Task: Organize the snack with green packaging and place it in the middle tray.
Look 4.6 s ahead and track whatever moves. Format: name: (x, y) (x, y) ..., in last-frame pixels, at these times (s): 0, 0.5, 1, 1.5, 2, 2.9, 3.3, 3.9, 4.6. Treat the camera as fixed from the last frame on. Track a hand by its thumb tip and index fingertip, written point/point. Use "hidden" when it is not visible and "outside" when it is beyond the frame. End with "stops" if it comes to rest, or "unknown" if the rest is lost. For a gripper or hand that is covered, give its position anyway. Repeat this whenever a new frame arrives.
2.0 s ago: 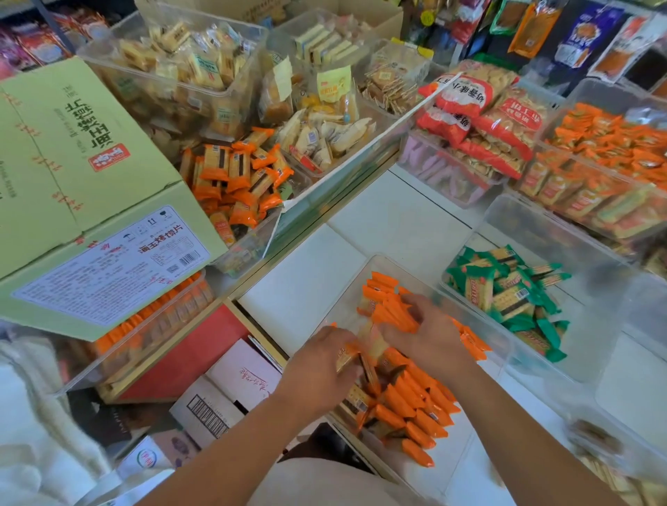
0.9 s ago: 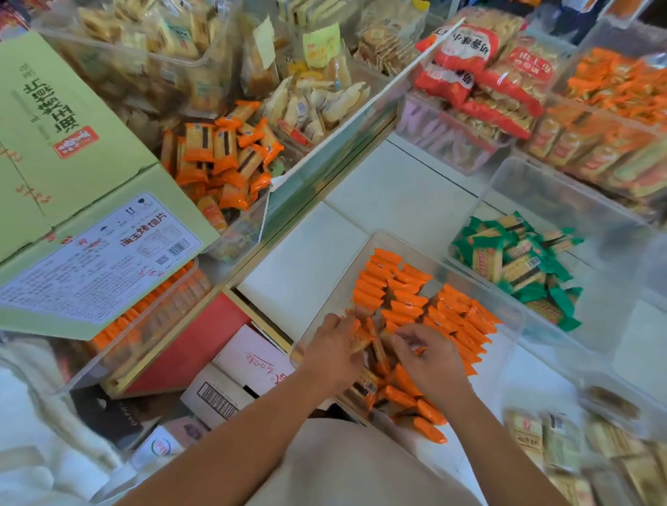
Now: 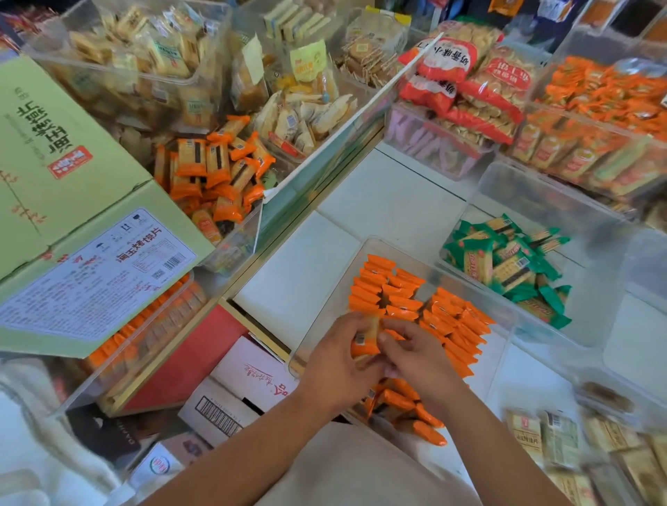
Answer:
orange cracker packet: (366, 336) (402, 330) (418, 326) (422, 322) (418, 317) (412, 306) (395, 323) (377, 341) hidden
orange cracker packet: hidden (390, 355) (401, 345) (403, 341) (413, 324) (407, 314) (390, 332) (374, 349) hidden
orange cracker packet: hidden hidden (364, 338) (358, 333) (404, 350) hidden hidden hidden hidden
orange cracker packet: hidden hidden hidden hidden hidden (373, 339) (384, 342) (372, 359) hidden
orange cracker packet: hidden hidden hidden hidden hidden hidden hidden (333, 350) (318, 354)
left hand: (387, 359)/(374, 326) (388, 362)/(396, 345) (388, 347)/(368, 317) (366, 334)/(353, 317) (400, 332)/(392, 314) (365, 338)/(371, 320) (368, 343)/(371, 318) (317, 357)/(324, 342) (310, 361)/(308, 336)
right hand: (380, 332)/(377, 322) (404, 342)/(400, 329) (418, 336)/(420, 318) (421, 332)/(423, 315) (409, 332)/(415, 314) (404, 323)/(412, 302) (368, 352)/(386, 313) (362, 366)/(379, 322) (304, 367)/(330, 349)

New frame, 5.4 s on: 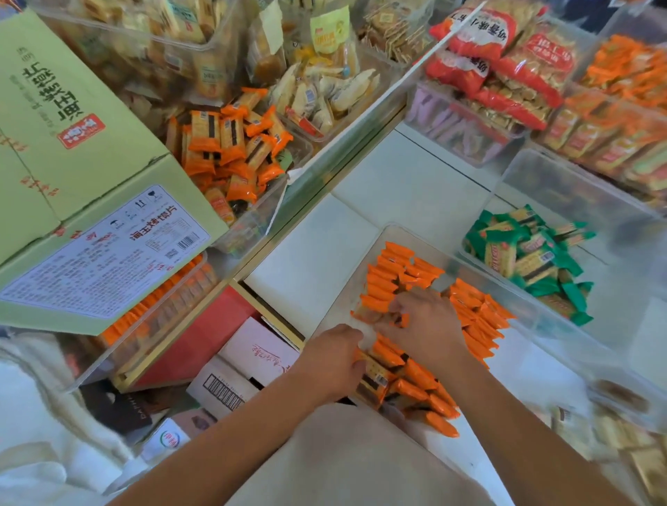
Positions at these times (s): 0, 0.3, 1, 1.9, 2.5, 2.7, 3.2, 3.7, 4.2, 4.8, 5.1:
clear plastic tray of orange snacks: (422, 329) (422, 329) (422, 329) (422, 329) (422, 329) (422, 329) (422, 329) (422, 329) (416, 339) (392, 328) (347, 286)
orange cracker packet: (373, 376) (372, 372) (373, 337) (374, 315) (364, 330) (364, 330) hidden hidden hidden hidden hidden
orange cracker packet: hidden hidden hidden hidden (419, 396) (416, 399) (379, 366) (372, 376) hidden hidden hidden
left hand: (365, 357)/(362, 339) (375, 372)/(358, 341) (375, 347)/(388, 310) (366, 355)/(373, 352) (418, 400)/(431, 379) (415, 398)/(424, 384) (351, 332)/(350, 335) (358, 356)/(365, 355) (411, 401)/(400, 407) (380, 372)/(365, 378) (357, 346)/(349, 351)
right hand: (374, 324)/(392, 314) (387, 357)/(406, 325) (393, 357)/(410, 325) (389, 361)/(389, 329) (427, 459)/(436, 438) (436, 449)/(438, 441) (387, 368)/(389, 352) (393, 367)/(411, 359) (467, 412)/(492, 393) (439, 396)/(470, 361) (387, 357)/(432, 309)

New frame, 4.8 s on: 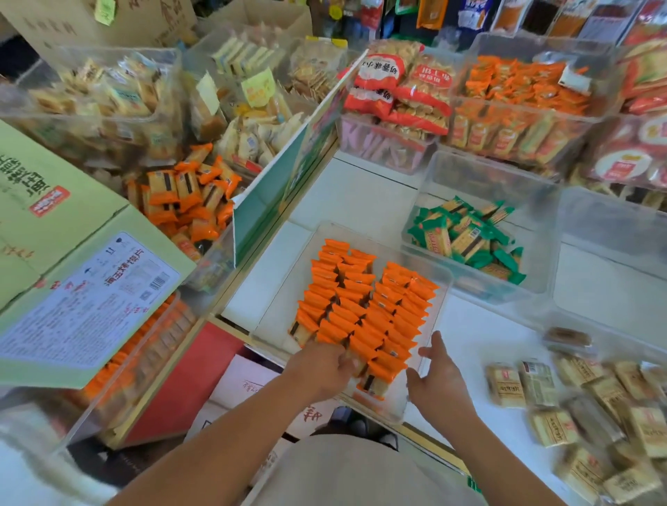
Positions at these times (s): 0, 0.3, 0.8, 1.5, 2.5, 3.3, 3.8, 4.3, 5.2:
clear plastic tray of orange snacks: (356, 318) (309, 291) (314, 243) (333, 203) (357, 181) (363, 191) stops
left hand: (353, 359)/(343, 370) (327, 341)/(324, 349) (323, 294)/(323, 301) (349, 242)/(340, 242) (362, 207)/(356, 207) (361, 156)/(367, 147) (359, 158)/(363, 160) (325, 165)/(334, 156) (355, 155)/(351, 143)
right hand: (407, 367)/(427, 330) (355, 343)/(384, 292) (350, 292)/(377, 248) (358, 260)/(369, 241) (378, 212)/(384, 209) (386, 161)/(390, 162) (387, 163)/(389, 164) (385, 157)/(385, 159) (383, 164)/(383, 159)

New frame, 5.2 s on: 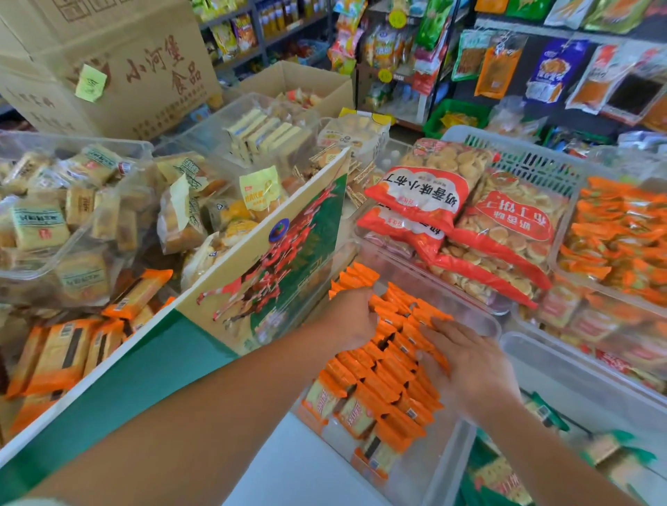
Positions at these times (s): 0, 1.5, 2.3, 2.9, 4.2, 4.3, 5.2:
left hand: (377, 313)/(374, 285) (312, 355)/(311, 341) (320, 337)/(332, 323) (367, 291)/(365, 270) (296, 373)/(308, 344) (294, 373)/(308, 345) (422, 443)/(420, 451)
right hand: (419, 346)/(421, 321) (413, 354)/(421, 349) (411, 386)/(416, 363) (410, 389)/(415, 371) (407, 391)/(414, 379) (406, 391)/(412, 381) (463, 501)/(455, 474)

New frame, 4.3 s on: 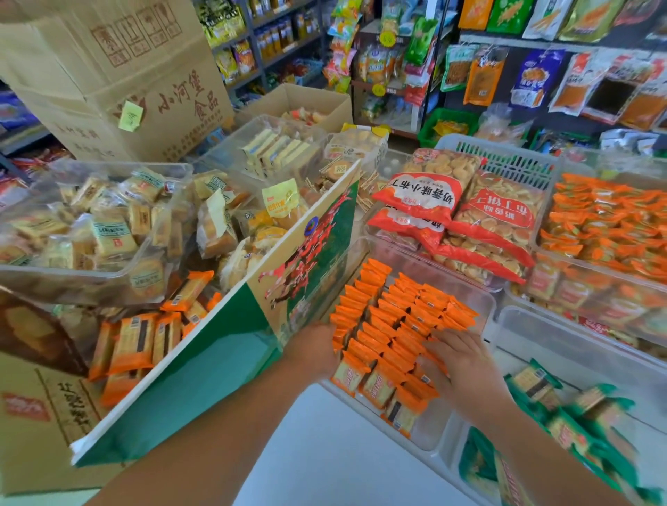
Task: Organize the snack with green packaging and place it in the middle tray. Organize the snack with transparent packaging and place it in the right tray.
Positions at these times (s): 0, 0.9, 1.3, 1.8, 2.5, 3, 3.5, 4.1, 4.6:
clear plastic tray of green snacks: (568, 407) (568, 407) (563, 425) (547, 444) outside outside outside stops
left hand: (325, 350)/(333, 327) (438, 387)/(436, 395) outside outside outside outside outside outside outside
right hand: (421, 355)/(425, 351) (473, 431)/(465, 412) outside outside outside outside outside outside outside

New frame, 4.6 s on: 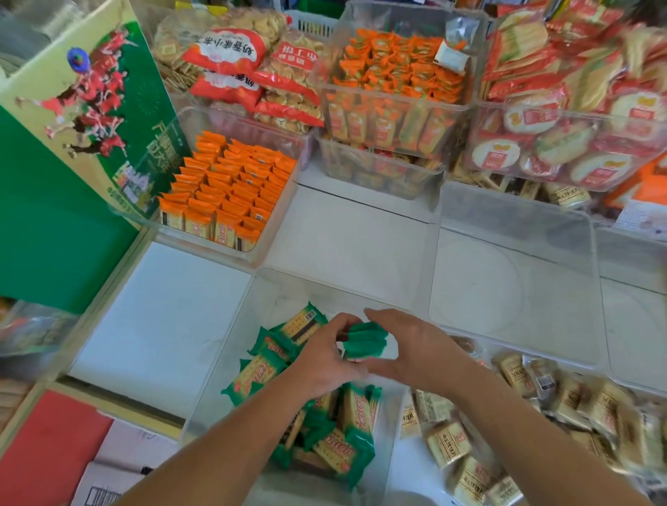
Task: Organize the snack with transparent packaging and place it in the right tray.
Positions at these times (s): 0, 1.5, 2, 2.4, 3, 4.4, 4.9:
bunch of green cracker packets: (364, 341) (383, 326) stops
green cracker packet: hidden (351, 406) (365, 398) (362, 410) (363, 388) (382, 355) (383, 357)
green cracker packet: hidden (371, 412) (371, 412) (371, 412) (371, 412) (375, 392) (364, 387)
left hand: (374, 371)/(367, 333) (374, 363)/(372, 346) (389, 392)/(350, 382) (374, 419)/(368, 387) (356, 399)/(365, 385) (378, 402)/(365, 402) (376, 410)/(361, 376)
right hand: (361, 360)/(363, 307) (376, 361)/(379, 351) (391, 356)/(390, 355) (394, 366)/(390, 354) (359, 388)/(356, 365) (384, 357)/(390, 346) (377, 354)/(376, 340)

